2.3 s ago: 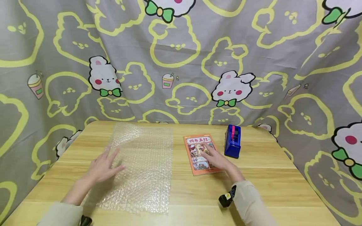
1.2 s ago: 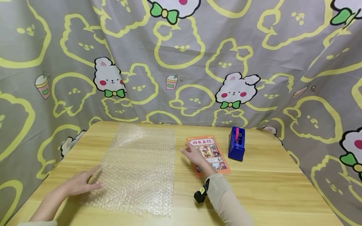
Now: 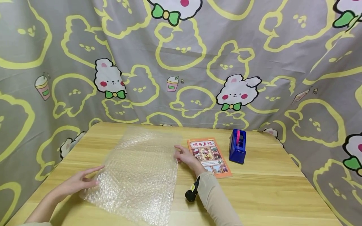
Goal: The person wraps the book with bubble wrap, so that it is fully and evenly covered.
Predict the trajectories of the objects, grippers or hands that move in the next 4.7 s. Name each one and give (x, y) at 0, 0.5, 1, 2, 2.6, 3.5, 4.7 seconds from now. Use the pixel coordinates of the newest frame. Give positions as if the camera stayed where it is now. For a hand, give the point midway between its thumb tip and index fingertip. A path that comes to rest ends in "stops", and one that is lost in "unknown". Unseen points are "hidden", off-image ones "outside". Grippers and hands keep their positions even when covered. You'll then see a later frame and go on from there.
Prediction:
clear bubble wrap sheet: (140, 167) (140, 167) (139, 168) (140, 167) (141, 165) (143, 162) (145, 161)
left hand: (99, 175) (96, 178) (97, 176) (97, 174) (99, 170) (102, 165) unknown
right hand: (174, 152) (174, 153) (175, 154) (176, 159) (175, 159) (176, 156) (177, 154)

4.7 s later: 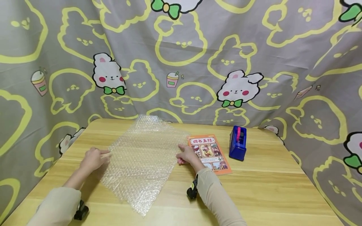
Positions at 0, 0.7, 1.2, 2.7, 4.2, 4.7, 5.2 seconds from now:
right hand: (177, 151) (177, 151) (178, 150) (222, 155) (224, 162) (225, 162) (225, 157)

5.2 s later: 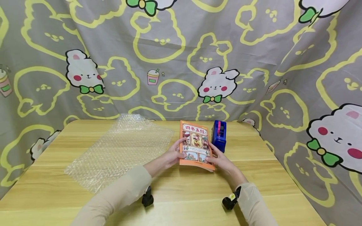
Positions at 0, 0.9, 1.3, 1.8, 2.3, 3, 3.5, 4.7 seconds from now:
orange illustrated book: (196, 144) (178, 145) (171, 146) (157, 145) (147, 145) (135, 146) (130, 147) (128, 148)
left hand: (186, 147) (165, 150) (157, 150) (143, 150) (130, 151) (117, 151) (112, 152) (112, 153)
right hand: (208, 151) (191, 148) (183, 147) (172, 145) (162, 146) (148, 146) (143, 148) (141, 148)

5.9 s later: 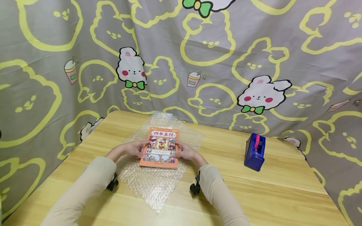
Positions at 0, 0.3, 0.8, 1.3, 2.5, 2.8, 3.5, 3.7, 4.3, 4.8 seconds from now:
left hand: (148, 149) (147, 150) (148, 149) (147, 152) (146, 152) (146, 152) (145, 152) (145, 152) (144, 155) (141, 155)
right hand: (174, 148) (174, 149) (174, 149) (174, 149) (176, 146) (175, 152) (170, 171) (169, 167) (172, 158) (174, 160)

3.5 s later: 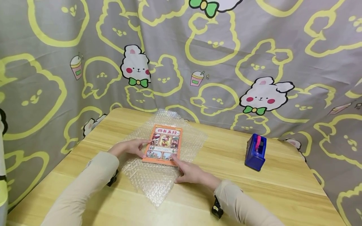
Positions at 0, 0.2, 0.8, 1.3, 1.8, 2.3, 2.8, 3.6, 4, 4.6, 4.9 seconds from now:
left hand: (148, 149) (148, 150) (146, 153) (144, 152) (143, 150) (149, 146) (150, 151) (157, 152) (157, 154) stops
right hand: (172, 168) (172, 165) (174, 156) (176, 158) (173, 155) (173, 157) (172, 156) (172, 154) (173, 152) (176, 137) (179, 127)

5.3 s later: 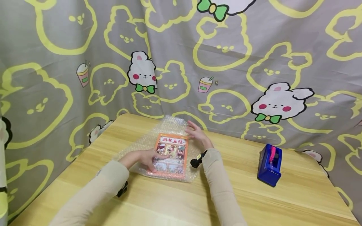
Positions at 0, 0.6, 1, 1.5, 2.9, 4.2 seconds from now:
right hand: (187, 126) (190, 120) (184, 121) (175, 138) (193, 138) (219, 139)

